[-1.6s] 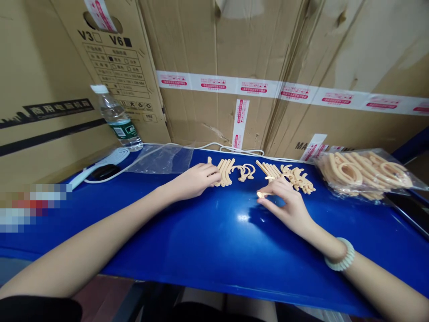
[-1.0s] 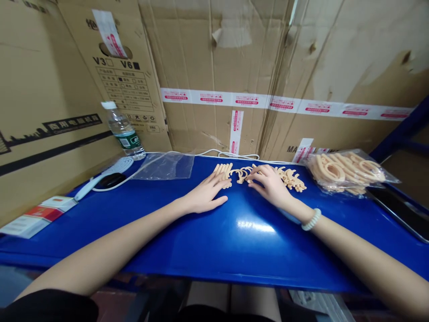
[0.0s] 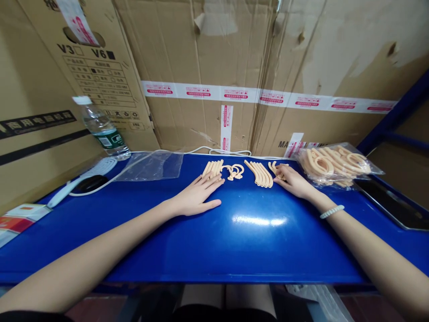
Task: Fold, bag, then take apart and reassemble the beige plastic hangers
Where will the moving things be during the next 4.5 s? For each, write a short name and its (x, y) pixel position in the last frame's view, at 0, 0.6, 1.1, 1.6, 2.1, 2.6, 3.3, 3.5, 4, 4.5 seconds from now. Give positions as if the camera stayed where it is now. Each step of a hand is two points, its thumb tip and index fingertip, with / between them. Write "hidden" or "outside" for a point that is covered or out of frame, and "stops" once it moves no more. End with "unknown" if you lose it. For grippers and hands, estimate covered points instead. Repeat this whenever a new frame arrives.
right hand: (274, 178)/(275, 176) (258, 180)/(254, 172) (257, 182)/(253, 172) (235, 182)/(228, 172) (241, 176)/(236, 171) (277, 173)/(272, 169) (278, 168)/(277, 167) (275, 169)/(272, 168) (261, 186)/(257, 190) (260, 187)/(257, 190)

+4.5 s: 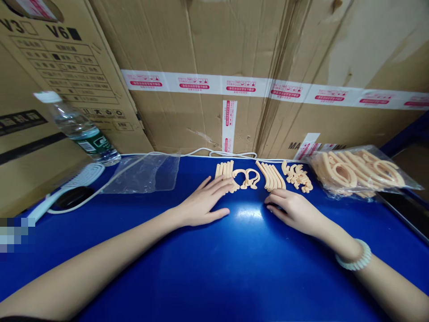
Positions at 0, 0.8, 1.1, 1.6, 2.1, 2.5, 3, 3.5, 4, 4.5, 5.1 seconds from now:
beige plastic hanger arm: (218, 173) (218, 173) (218, 173) (218, 173) (218, 173) (218, 173) (208, 175) (235, 193) (232, 192) (223, 193) (221, 210)
beige plastic hanger hook: (252, 176) (252, 176) (252, 176) (252, 176) (252, 176) (252, 179) (255, 183) (255, 198) (258, 199) (272, 187) (263, 199)
left hand: (228, 209)/(236, 185) (217, 190)/(221, 180) (213, 192)/(219, 189) (213, 191)/(218, 190) (212, 194)/(219, 192) (213, 194)/(218, 194) (218, 189)/(220, 190) (237, 219)/(248, 218) (238, 207)/(236, 183) (244, 213)/(234, 208) (244, 219)/(236, 218)
right hand: (270, 204)/(265, 207) (270, 205)/(265, 205) (270, 205)/(266, 206) (268, 204)/(265, 205) (255, 200)/(248, 187) (252, 201)/(245, 188) (261, 203)/(252, 197) (257, 212)/(268, 211) (263, 208)/(271, 210) (264, 203)/(265, 202) (252, 220)/(250, 214)

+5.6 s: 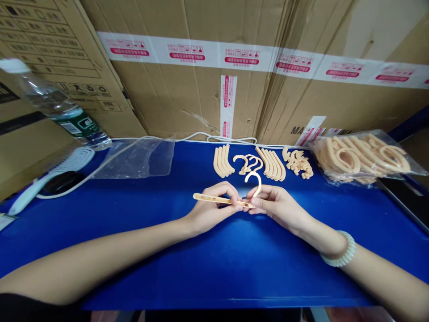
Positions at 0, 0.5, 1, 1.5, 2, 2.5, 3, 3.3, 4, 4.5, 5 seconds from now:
beige plastic hanger arm: (219, 200) (221, 198) (220, 189) (225, 185) (220, 181) (220, 181) (219, 180) (218, 180) (223, 187) (227, 185) (227, 185)
beige plastic hanger hook: (255, 181) (257, 183) (260, 186) (253, 183) (244, 177) (245, 177) (244, 177) (237, 178) (237, 195) (238, 190) (244, 185)
beige plastic hanger arm: (264, 161) (264, 161) (264, 161) (264, 161) (264, 158) (273, 166) (259, 179) (258, 172) (271, 187) (268, 186) (275, 183)
left hand: (243, 205)/(233, 207) (244, 206)/(234, 208) (245, 204)/(235, 196) (247, 207)/(238, 194) (244, 201)/(234, 192) (244, 201)/(234, 191) (245, 201)/(234, 190) (243, 202)/(232, 186) (242, 212)/(237, 195) stops
right hand: (250, 202)/(248, 198) (246, 203)/(250, 202) (246, 203)/(251, 203) (247, 202)/(247, 198) (269, 176)/(262, 171) (273, 169)/(269, 170) (270, 180)/(266, 181) (260, 192)/(265, 166) (249, 212)/(249, 204) (249, 212)/(248, 205) (251, 207)/(250, 200)

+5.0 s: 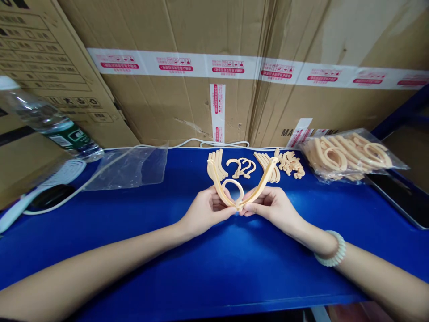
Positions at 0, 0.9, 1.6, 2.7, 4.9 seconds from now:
beige plastic hanger hook: (235, 188) (241, 192) (230, 190) (235, 187) (242, 175)
right hand: (242, 209)/(242, 202) (242, 207)/(240, 204) (242, 211)/(240, 208) (238, 211)/(240, 205) (282, 192)/(283, 194)

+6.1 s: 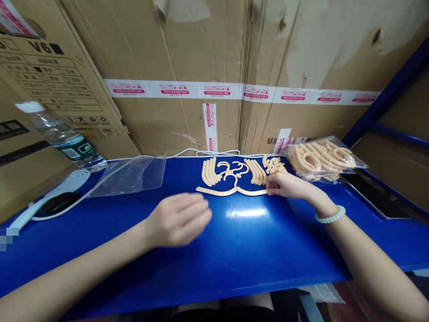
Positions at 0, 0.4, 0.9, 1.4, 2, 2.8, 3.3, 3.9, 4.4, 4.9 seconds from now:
beige plastic hanger arm: (253, 193) (252, 192) (255, 199) (257, 202) (257, 206) (258, 202) stops
beige plastic hanger arm: (204, 174) (204, 174) (204, 174) (204, 174) (204, 174) (204, 174) (203, 170) (201, 163) (220, 184) (204, 192)
beige plastic hanger hook: (243, 168) (243, 168) (243, 168) (243, 168) (243, 168) (243, 168) (241, 167) (246, 162) (234, 199) (244, 183)
left hand: (202, 211)/(210, 207) (201, 202)/(207, 194) (199, 201)/(207, 197) (197, 201)/(208, 197) (196, 202)/(204, 199) (195, 186)/(206, 186) (201, 181)/(207, 182) (201, 179)/(206, 181) (224, 207)/(223, 207) (220, 202)/(213, 200)
right hand: (269, 192)/(270, 193) (270, 191)/(271, 193) (270, 200)/(276, 198) (272, 204)/(277, 199) (273, 206)/(278, 199) (259, 177)/(259, 177) (243, 174)/(242, 176) (240, 166)/(238, 165) (229, 198)/(233, 195) (228, 198)/(231, 195)

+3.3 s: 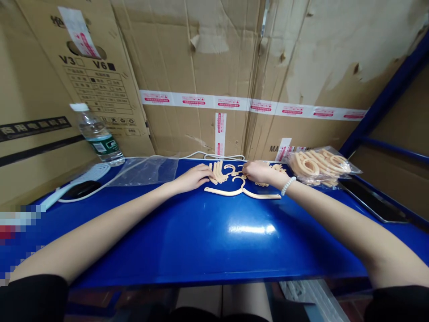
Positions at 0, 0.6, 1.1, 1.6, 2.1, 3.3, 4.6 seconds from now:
beige plastic hanger arm: (210, 171) (209, 164) (227, 180) (212, 187) (214, 193) (219, 187) (211, 182)
beige plastic hanger hook: (245, 170) (251, 162) (240, 194) (250, 180) (239, 181) (237, 184) (226, 178)
beige plastic hanger arm: (255, 174) (255, 174) (255, 174) (255, 174) (255, 174) (255, 174) (245, 167)
left hand: (210, 179)/(215, 180) (211, 176)/(215, 178) (233, 196)/(232, 196) (229, 194)/(222, 192) (229, 197)/(221, 199) (234, 200)/(229, 198) (232, 191)/(223, 188)
right hand: (248, 175)/(247, 177) (247, 162)/(245, 164) (238, 189)/(240, 188) (236, 189)/(238, 189) (234, 191)/(236, 193) (232, 192)/(233, 195) (255, 167)/(258, 165)

